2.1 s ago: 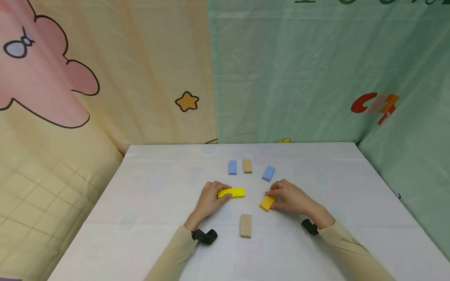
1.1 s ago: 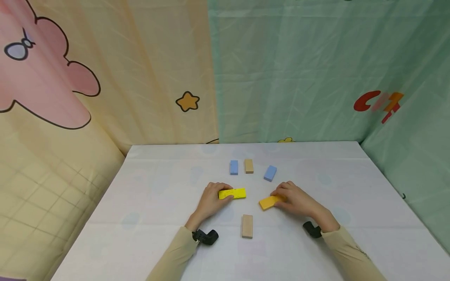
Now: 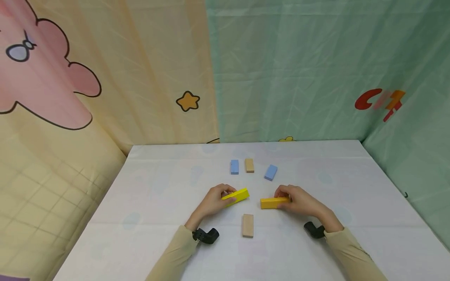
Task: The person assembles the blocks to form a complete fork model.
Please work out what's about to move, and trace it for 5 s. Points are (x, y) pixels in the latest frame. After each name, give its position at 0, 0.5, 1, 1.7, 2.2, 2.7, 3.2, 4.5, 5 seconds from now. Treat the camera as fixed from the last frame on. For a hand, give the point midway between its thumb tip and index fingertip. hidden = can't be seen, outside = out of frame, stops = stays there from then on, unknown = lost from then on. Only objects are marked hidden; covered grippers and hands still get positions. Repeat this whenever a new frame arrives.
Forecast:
long yellow block: (236, 197) (244, 194) (247, 193) stops
long orange block: (275, 203) (274, 195) (274, 195) (274, 194) (273, 194) (274, 194) (273, 190) (247, 177) (249, 177)
left hand: (234, 197) (240, 195) (243, 195) (245, 198) (245, 197) (244, 195) (248, 203) stops
right hand: (276, 204) (275, 198) (274, 197) (274, 197) (274, 197) (274, 197) (273, 193) (248, 177) (249, 177)

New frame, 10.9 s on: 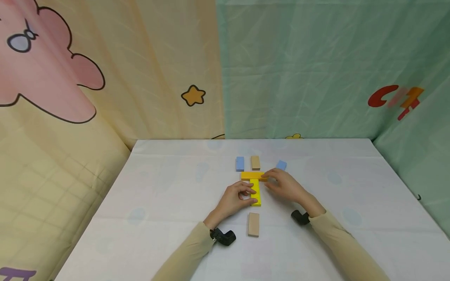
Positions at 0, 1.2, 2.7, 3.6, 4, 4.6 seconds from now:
plain wooden block: (254, 224) (254, 224) (257, 219) (257, 216) stops
right hand: (262, 183) (253, 235) (258, 227) (258, 223) stops

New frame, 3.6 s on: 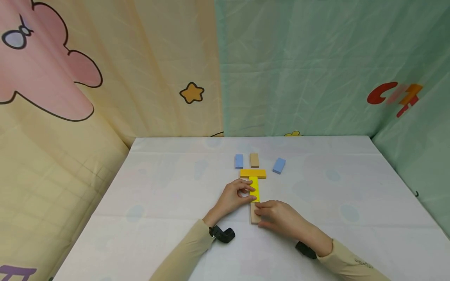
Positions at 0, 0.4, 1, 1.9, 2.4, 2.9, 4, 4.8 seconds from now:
left hand: (254, 195) (254, 195) (254, 195) (252, 193) (251, 193) (254, 203) stops
right hand: (257, 221) (256, 220) (256, 220) (257, 217) (258, 216) (262, 213) (263, 210) (266, 186)

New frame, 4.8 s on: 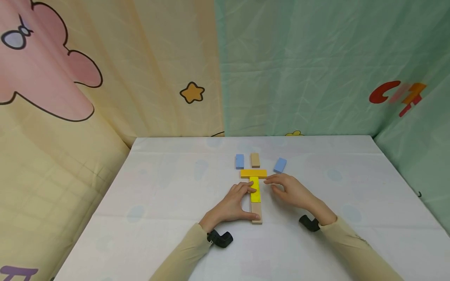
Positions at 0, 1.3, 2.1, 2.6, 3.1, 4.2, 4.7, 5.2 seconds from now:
small blue block: (280, 165) (279, 166) (271, 163) (266, 162) stops
right hand: (267, 187) (278, 174) (271, 170) (267, 170) stops

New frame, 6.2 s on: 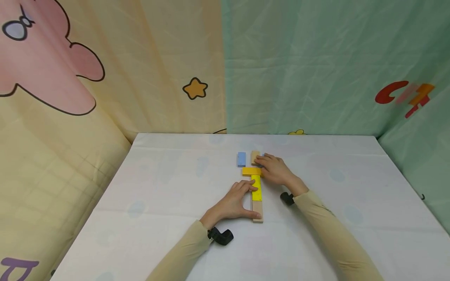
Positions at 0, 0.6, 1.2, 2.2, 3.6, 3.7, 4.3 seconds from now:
left hand: (258, 204) (258, 204) (258, 204) (258, 204) (258, 204) (258, 204) (251, 184)
right hand: (258, 165) (257, 167) (257, 169) (255, 174) stops

